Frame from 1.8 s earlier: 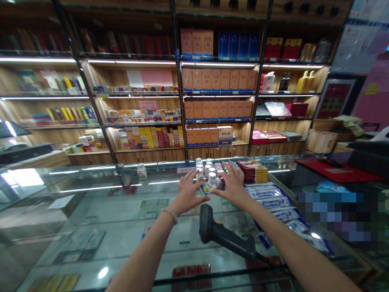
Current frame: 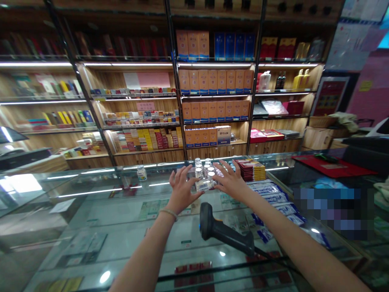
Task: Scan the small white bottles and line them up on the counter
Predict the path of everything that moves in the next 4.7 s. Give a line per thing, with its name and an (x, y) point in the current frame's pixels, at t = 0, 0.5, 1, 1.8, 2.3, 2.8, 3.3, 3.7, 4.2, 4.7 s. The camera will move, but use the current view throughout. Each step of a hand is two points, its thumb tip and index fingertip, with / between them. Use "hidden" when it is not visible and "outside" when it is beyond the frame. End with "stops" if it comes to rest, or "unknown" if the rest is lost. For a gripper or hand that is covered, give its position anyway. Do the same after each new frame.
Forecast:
small white bottle: (204, 184) (203, 183) (204, 184) (202, 183) (198, 178) stops
black handheld barcode scanner: (222, 232) (222, 232) (222, 232) (219, 222) (225, 210) (224, 209) (221, 211) (214, 217) (213, 224) (217, 231)
left hand: (202, 192)/(199, 182) (201, 188)/(198, 180) (203, 190)/(199, 181) (201, 189)/(197, 179) (197, 184)/(192, 176) stops
right hand: (215, 186)/(213, 179) (214, 208)/(212, 185) (208, 244)/(218, 217) (218, 226)/(217, 216) (221, 219)/(219, 204) (222, 219)/(220, 205) (221, 218)/(220, 206) (213, 221)/(217, 209) (211, 229)/(214, 217) (213, 232)/(210, 204)

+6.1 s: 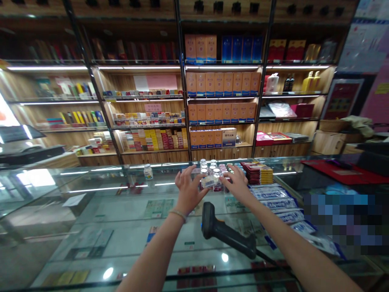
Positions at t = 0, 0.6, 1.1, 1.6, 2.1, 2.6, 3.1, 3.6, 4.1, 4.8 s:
small white bottle: (210, 181) (211, 181) (212, 181) (212, 182) (216, 180) (215, 181) (207, 174) (189, 174) (157, 181) (141, 195)
left hand: (209, 187)/(205, 177) (210, 188)/(208, 178) (211, 188)/(206, 182) (212, 189)/(205, 185) (211, 185)/(210, 184) (210, 184)/(209, 183) (204, 180)/(202, 178) (187, 178)/(185, 178) (154, 185)/(154, 185) (137, 199)/(137, 198)
right hand: (221, 178)/(221, 179) (219, 181)/(218, 175) (220, 180)/(219, 173) (215, 183)/(216, 181) (219, 178)/(219, 178) (219, 177)/(219, 181) (212, 174)/(212, 175) (196, 174)/(195, 174) (163, 181)/(163, 181) (150, 199)/(146, 193)

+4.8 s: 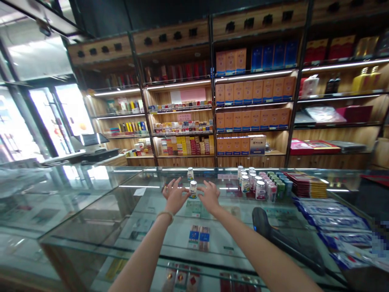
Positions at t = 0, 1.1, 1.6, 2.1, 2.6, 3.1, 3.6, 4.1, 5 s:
small white bottle: (193, 190) (187, 185) (188, 180) (189, 176) stops
left hand: (189, 193)/(188, 193) (184, 188)/(184, 188) (185, 184)/(185, 184) (184, 184)/(184, 182) (184, 185)/(185, 183) (184, 186)/(186, 182) (184, 187)/(186, 181) (187, 185)/(186, 181) (184, 181)/(179, 174)
right hand: (200, 195)/(196, 189) (193, 192)/(190, 186) (193, 187)/(191, 182) (194, 186)/(193, 180) (195, 188)/(191, 183) (194, 188)/(191, 181) (194, 188)/(192, 181) (193, 187)/(192, 181) (193, 185)/(195, 178)

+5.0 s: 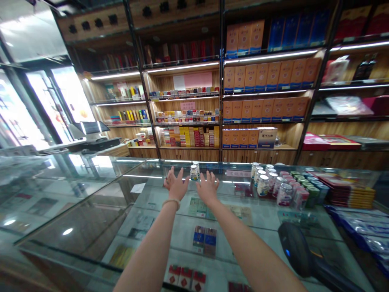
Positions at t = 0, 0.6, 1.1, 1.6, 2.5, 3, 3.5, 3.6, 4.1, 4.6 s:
small white bottle: (263, 186) (263, 186) (263, 186) (263, 186) (263, 186) (263, 186) (263, 186) (263, 186) (263, 186) (253, 183)
left hand: (188, 177)/(183, 169) (188, 171)/(184, 162) (193, 147)/(185, 137) (218, 143)/(210, 131) (257, 155)/(251, 148) (258, 161)/(253, 154) (264, 180)/(257, 171) (264, 182)/(258, 174) (261, 182)/(258, 179) (262, 187)/(259, 184)
right hand: (198, 182)/(201, 174) (203, 173)/(204, 166) (202, 141)/(201, 135) (242, 134)/(239, 126) (289, 155)/(286, 147) (274, 162)/(272, 154) (273, 174)/(269, 167) (273, 174)/(269, 168) (275, 174)/(270, 169) (283, 183)/(277, 172)

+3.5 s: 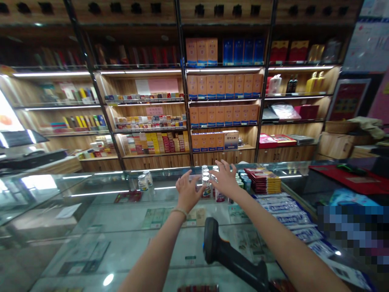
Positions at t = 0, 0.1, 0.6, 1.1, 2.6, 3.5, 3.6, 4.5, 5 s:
small white bottle: (206, 186) (206, 186) (206, 186) (206, 189) (211, 192) (214, 195) (214, 195) (215, 191) (215, 191)
left hand: (205, 186)/(200, 178) (206, 188)/(201, 180) (204, 188)/(202, 185) (204, 193)/(202, 190) (207, 198)/(205, 196) (209, 199)/(209, 197) (210, 198)/(210, 197) (205, 192)/(206, 194) (210, 197)/(206, 194)
right hand: (210, 180)/(209, 173) (211, 180)/(209, 174) (211, 180)/(210, 175) (216, 187)/(212, 178) (215, 206)/(214, 194) (215, 209)/(218, 184) (215, 207)/(219, 183) (221, 194)/(226, 185) (220, 194)/(228, 187)

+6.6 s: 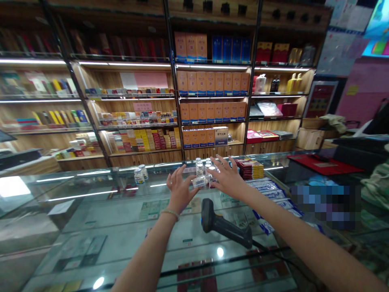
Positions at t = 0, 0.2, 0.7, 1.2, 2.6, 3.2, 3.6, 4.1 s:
black handheld barcode scanner: (222, 225) (222, 225) (222, 225) (222, 213) (215, 208) (213, 217) (215, 220) (215, 220)
right hand: (212, 183)/(207, 172) (212, 208)/(212, 192) (211, 236)/(219, 215) (220, 222)/(219, 210) (216, 214)/(219, 204) (209, 225)/(215, 210) (205, 227)/(214, 208) (213, 184)/(217, 175)

